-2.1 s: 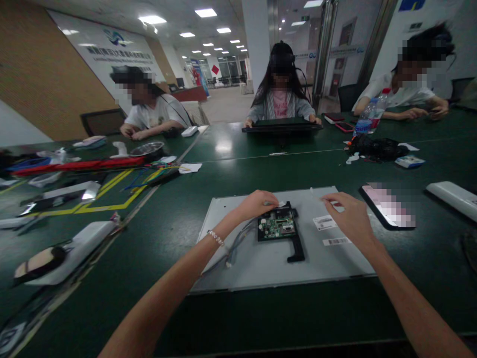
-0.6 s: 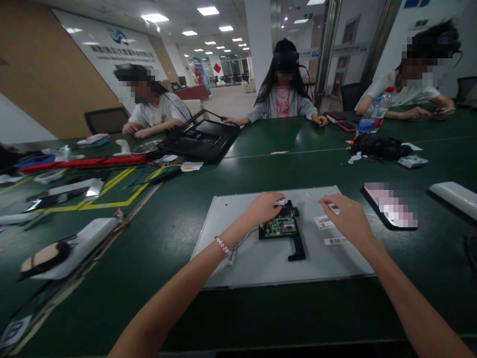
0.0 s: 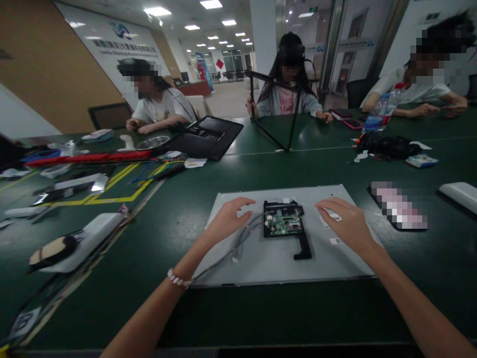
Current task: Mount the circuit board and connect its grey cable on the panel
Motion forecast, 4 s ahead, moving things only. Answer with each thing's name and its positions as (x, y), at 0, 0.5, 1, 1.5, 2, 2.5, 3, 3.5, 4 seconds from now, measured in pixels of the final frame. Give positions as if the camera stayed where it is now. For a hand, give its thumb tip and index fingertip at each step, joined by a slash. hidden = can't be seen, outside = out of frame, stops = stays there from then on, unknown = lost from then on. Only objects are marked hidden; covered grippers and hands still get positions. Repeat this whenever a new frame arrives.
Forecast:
long white tape strip: (332, 214) (258, 225) (248, 241) (248, 240) (249, 243) (250, 244) (247, 240) (152, 232) (152, 232)
left hand: (251, 212)/(257, 204) (239, 226)/(239, 233) (245, 233)/(245, 235) (246, 241)/(245, 235) (243, 235)/(242, 235) (244, 234)/(240, 234) (247, 226)/(241, 227) (222, 207)/(216, 193) (222, 207)/(218, 196)
right hand: (323, 211)/(315, 210) (274, 234)/(266, 234) (256, 251)/(254, 252) (250, 277)/(248, 259) (252, 275)/(254, 268) (253, 273)/(259, 272) (254, 262)/(252, 259) (340, 209)/(341, 198) (344, 215)/(342, 204)

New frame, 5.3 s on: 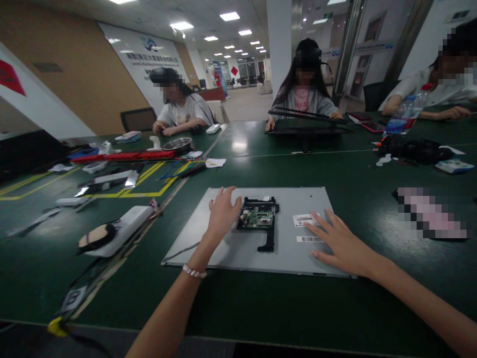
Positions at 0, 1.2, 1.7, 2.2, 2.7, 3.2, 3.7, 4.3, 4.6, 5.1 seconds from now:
grey metal display panel: (262, 229) (225, 225) stops
circuit board in black bracket: (257, 216) (225, 210) (225, 210) (219, 202) stops
long white tape strip: (183, 220) (183, 220) (183, 220) (183, 220) (183, 220) (179, 219) (176, 218) (206, 187) (213, 179) (215, 179)
left hand: (239, 197)/(237, 189) (238, 204)/(236, 194) (239, 209)/(227, 204) (233, 196)/(220, 195) (231, 198)/(219, 196) (203, 202)/(197, 198) (177, 203)/(178, 204) unknown

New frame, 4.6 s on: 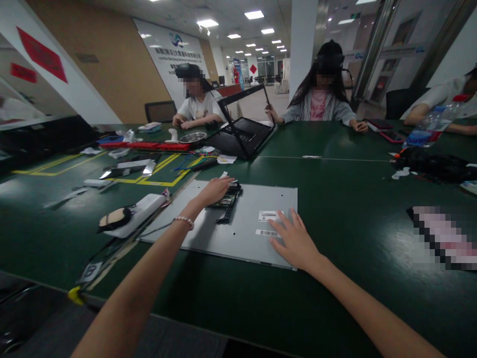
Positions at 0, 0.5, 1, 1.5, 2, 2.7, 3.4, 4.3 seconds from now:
grey metal display panel: (232, 222) (232, 222) (238, 225) (242, 231) (264, 233) (263, 231) (282, 235) (296, 236)
left hand: (227, 185)/(233, 179) (231, 182)/(233, 180) (187, 197)/(185, 193) (189, 199)/(189, 193) (195, 199)/(196, 201) (201, 200)/(196, 205) (216, 200)/(209, 209) (230, 204)/(223, 213)
right hand: (271, 239)/(270, 221) (271, 239)/(271, 221) (279, 248)/(276, 228) (317, 216)/(313, 201) (357, 214)/(341, 205) (370, 215)/(351, 208) (385, 210)/(381, 203) unknown

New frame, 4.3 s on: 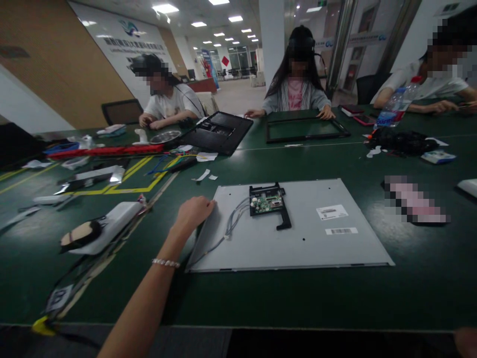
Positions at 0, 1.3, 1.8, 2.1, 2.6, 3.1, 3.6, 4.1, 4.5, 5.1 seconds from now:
grey metal display panel: (285, 223) (289, 223) (289, 223) (289, 223) (294, 224) (302, 226) stops
circuit board in black bracket: (267, 201) (267, 201) (267, 201) (267, 201) (267, 201) (267, 201) (267, 201) (286, 200) (295, 210) (292, 211)
left hand: (215, 202)/(208, 213) (220, 201)/(213, 214) (215, 193)/(213, 190) (214, 191)/(213, 190) (217, 192)/(217, 190) (223, 194)/(223, 191) (252, 204)/(248, 179) (271, 219)/(273, 189) (280, 227)/(283, 195) (259, 197)/(258, 179)

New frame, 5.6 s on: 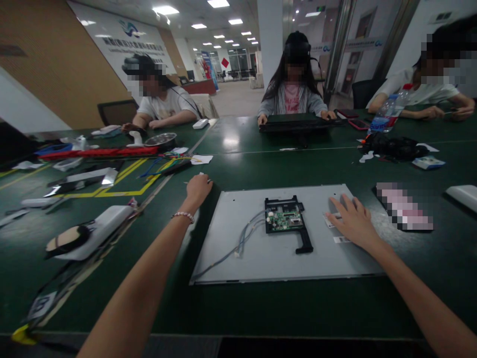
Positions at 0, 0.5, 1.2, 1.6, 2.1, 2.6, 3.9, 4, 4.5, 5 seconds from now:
long white tape strip: (197, 179) (197, 179) (197, 179) (197, 179) (197, 179) (197, 179) (195, 180) (198, 181) (243, 167) (262, 223)
short white tape piece: (217, 179) (228, 176) (283, 201) (282, 200) (288, 197) stops
left hand: (212, 182)/(209, 183) (225, 177)/(226, 179) (284, 200)/(285, 202) (284, 201)/(286, 203) (286, 200)/(287, 204) (287, 198)/(291, 201) (187, 188)/(190, 184) (187, 185)/(189, 182) (229, 163)/(232, 162) (250, 213)/(254, 213)
right hand: (329, 215)/(332, 200) (329, 214)/(332, 200) (329, 214)/(333, 198) (295, 220)/(292, 192) (290, 226)/(289, 192) (291, 226)/(290, 193) (292, 225)/(290, 195) (292, 225)/(290, 195) (292, 226)/(291, 194) (285, 235)/(269, 218)

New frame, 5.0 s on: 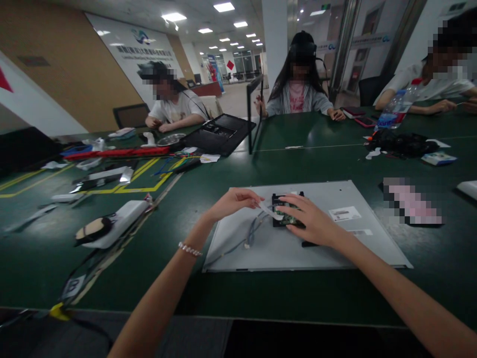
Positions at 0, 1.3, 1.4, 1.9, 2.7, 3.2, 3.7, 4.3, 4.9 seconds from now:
long white tape strip: (269, 212) (257, 225) stops
left hand: (257, 205)/(261, 205) (250, 216)/(255, 218) (250, 217)/(255, 218) (248, 215)/(255, 216) (250, 215)/(256, 216) (254, 218)/(261, 219) (259, 225)/(258, 220) (257, 227)/(258, 219) (255, 222)/(258, 220)
right hand: (291, 226)/(276, 210) (271, 235)/(267, 235) (271, 236)/(266, 236) (268, 242)/(259, 240) (268, 238)/(263, 236) (269, 238)/(265, 237) (263, 247)/(259, 239) (263, 254)/(258, 241) (263, 255)/(257, 241)

